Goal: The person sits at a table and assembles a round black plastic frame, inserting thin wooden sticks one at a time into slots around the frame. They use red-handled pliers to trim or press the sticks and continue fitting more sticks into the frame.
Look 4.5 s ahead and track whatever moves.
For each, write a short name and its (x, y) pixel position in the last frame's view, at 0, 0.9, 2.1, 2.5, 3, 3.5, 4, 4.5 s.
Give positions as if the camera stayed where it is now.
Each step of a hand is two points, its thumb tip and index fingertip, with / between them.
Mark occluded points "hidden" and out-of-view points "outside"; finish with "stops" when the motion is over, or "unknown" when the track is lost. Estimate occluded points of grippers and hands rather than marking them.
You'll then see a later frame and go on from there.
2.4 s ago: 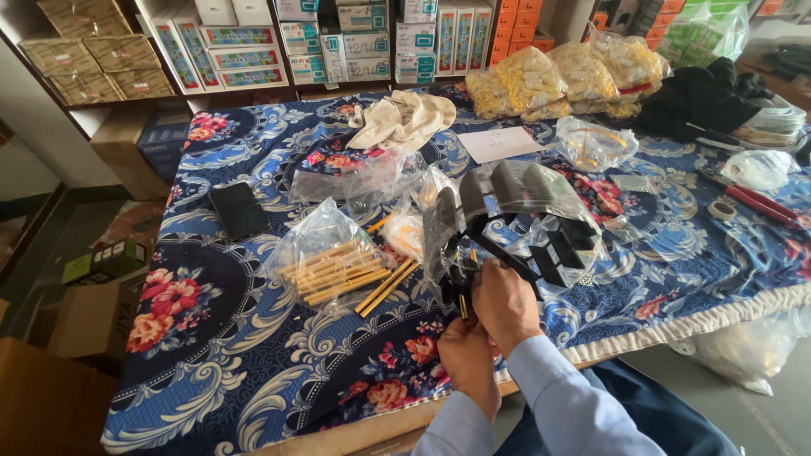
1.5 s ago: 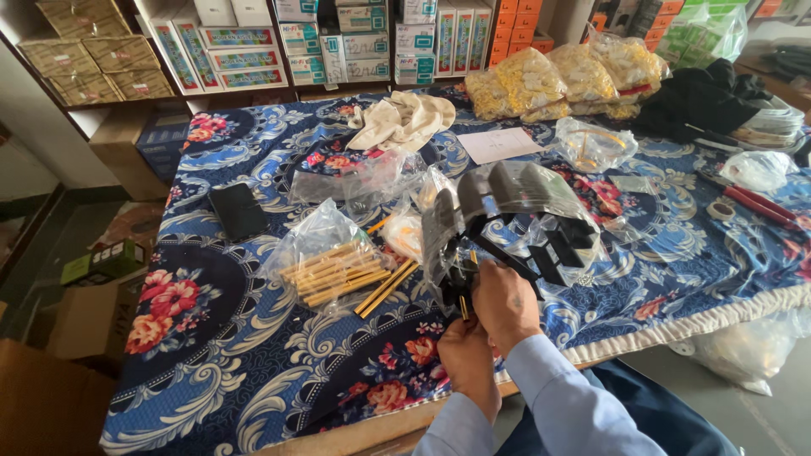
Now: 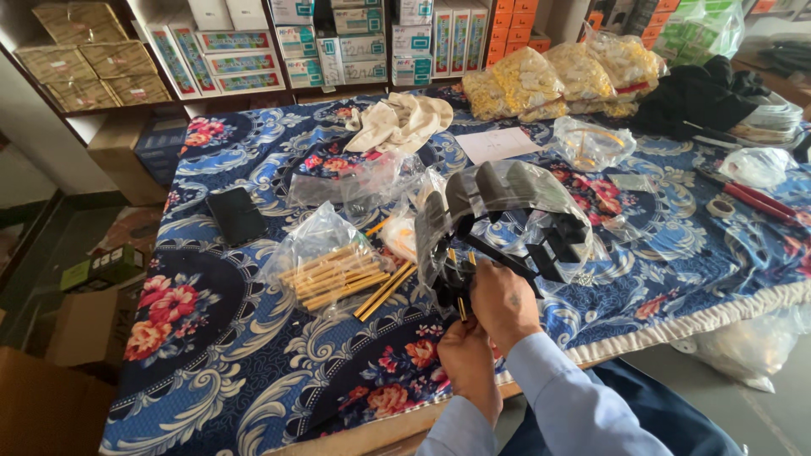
left hand: (487, 315)/(492, 317) (488, 315)/(492, 318) (458, 307)/(493, 315) stops

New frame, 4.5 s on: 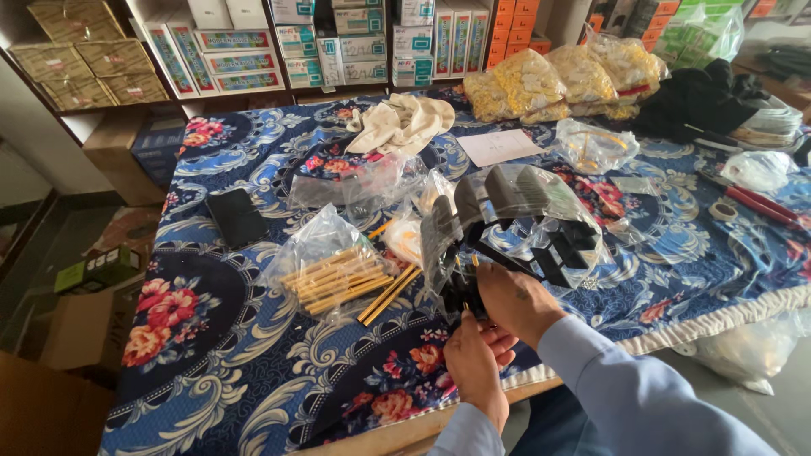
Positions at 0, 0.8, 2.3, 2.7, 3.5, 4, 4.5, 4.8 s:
left hand: (465, 312)/(499, 320) (462, 313)/(498, 322) (503, 321)/(506, 320) stops

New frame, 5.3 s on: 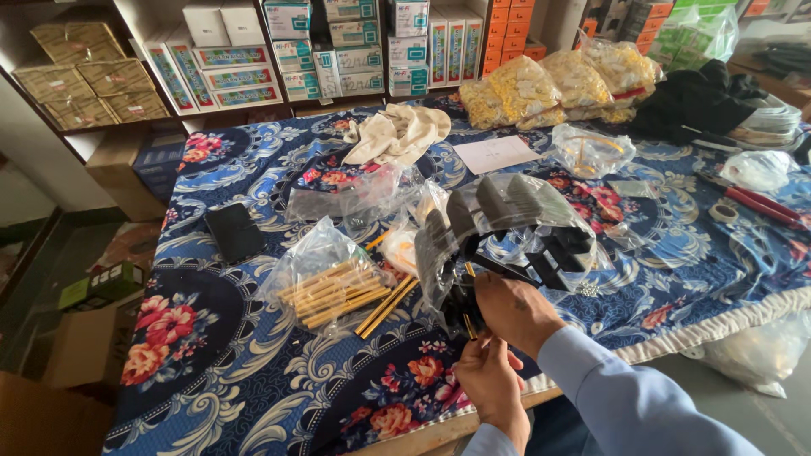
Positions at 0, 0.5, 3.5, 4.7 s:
round black frame in plastic wrap: (504, 247) (500, 249) (467, 277) (507, 253)
red-handled pliers: (753, 203) (753, 203) (790, 262) (532, 318)
left hand: (500, 330)/(511, 337) (500, 330)/(508, 343) (472, 347)/(473, 351) (496, 326)/(504, 330)
right hand: (486, 303)/(488, 293) (487, 303)/(490, 295) (743, 300)/(750, 276) (565, 363)/(546, 323)

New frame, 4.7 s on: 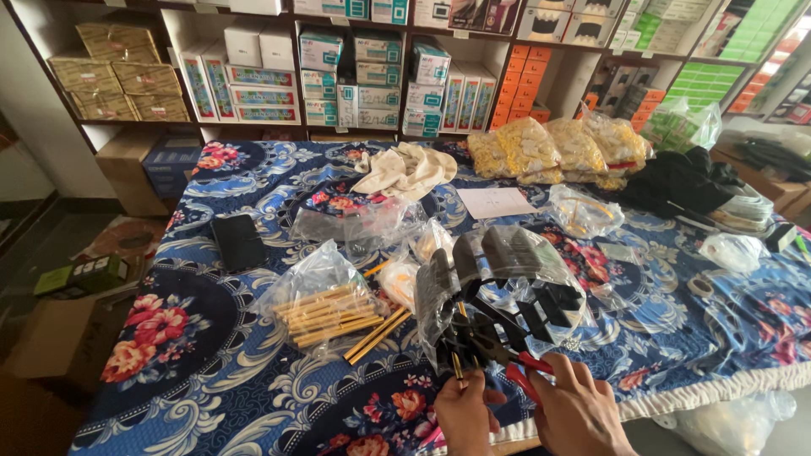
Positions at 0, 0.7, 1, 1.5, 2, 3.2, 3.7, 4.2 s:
round black frame in plastic wrap: (497, 298) (493, 299) (480, 299) (491, 298) stops
red-handled pliers: (516, 365) (500, 370) (496, 365) (507, 354) (488, 364) (492, 363) (502, 360) (501, 359)
right hand: (542, 415)/(528, 372) (522, 416)/(524, 386) (516, 419)/(515, 394) (548, 402)/(536, 374) (503, 418)/(512, 391) (520, 415)/(520, 383) (532, 408)/(529, 382) (542, 407)/(533, 378)

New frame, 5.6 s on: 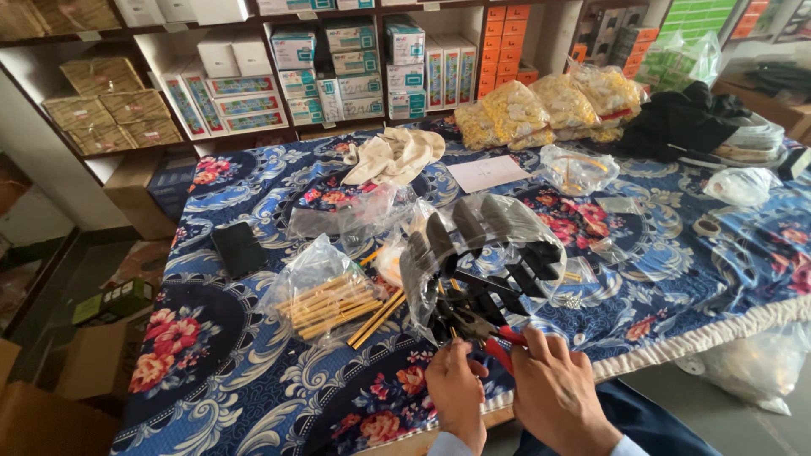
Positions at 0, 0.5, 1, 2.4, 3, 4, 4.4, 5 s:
round black frame in plastic wrap: (480, 266) (482, 266) (472, 269) (472, 267) (459, 270) stops
left hand: (459, 342)/(474, 347) (460, 340)/(475, 347) (460, 343)/(474, 350) (462, 341)/(476, 350) (463, 344)/(476, 352) (464, 350)/(475, 365) (414, 343)/(355, 306) (409, 326)/(374, 279)
right hand: (521, 381)/(515, 353) (530, 375)/(513, 346) (520, 363)/(511, 344) (531, 356)/(509, 329) (526, 368)/(515, 346) (509, 384)/(499, 351) (515, 365)/(485, 334) (523, 363)/(493, 328)

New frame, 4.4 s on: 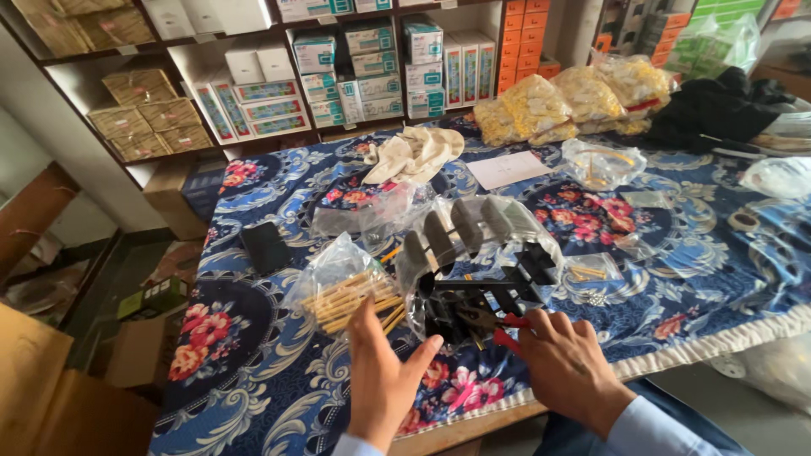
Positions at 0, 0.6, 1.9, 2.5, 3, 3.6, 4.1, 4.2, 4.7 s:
red-handled pliers: (502, 328) (504, 326) (496, 332) (501, 327) (495, 335) (482, 335) (501, 327) (502, 326) (495, 334)
left hand: (434, 339)/(375, 302) (429, 323)/(394, 276) (466, 350)/(390, 305) (476, 352)/(391, 305) stops
right hand: (536, 363)/(506, 332) (545, 360)/(514, 325) (526, 372)/(522, 349) (539, 363)/(529, 343) (530, 382)/(524, 352) (495, 386)/(504, 361) (539, 365)/(528, 342) (540, 362)/(529, 339) (528, 381)/(524, 355)

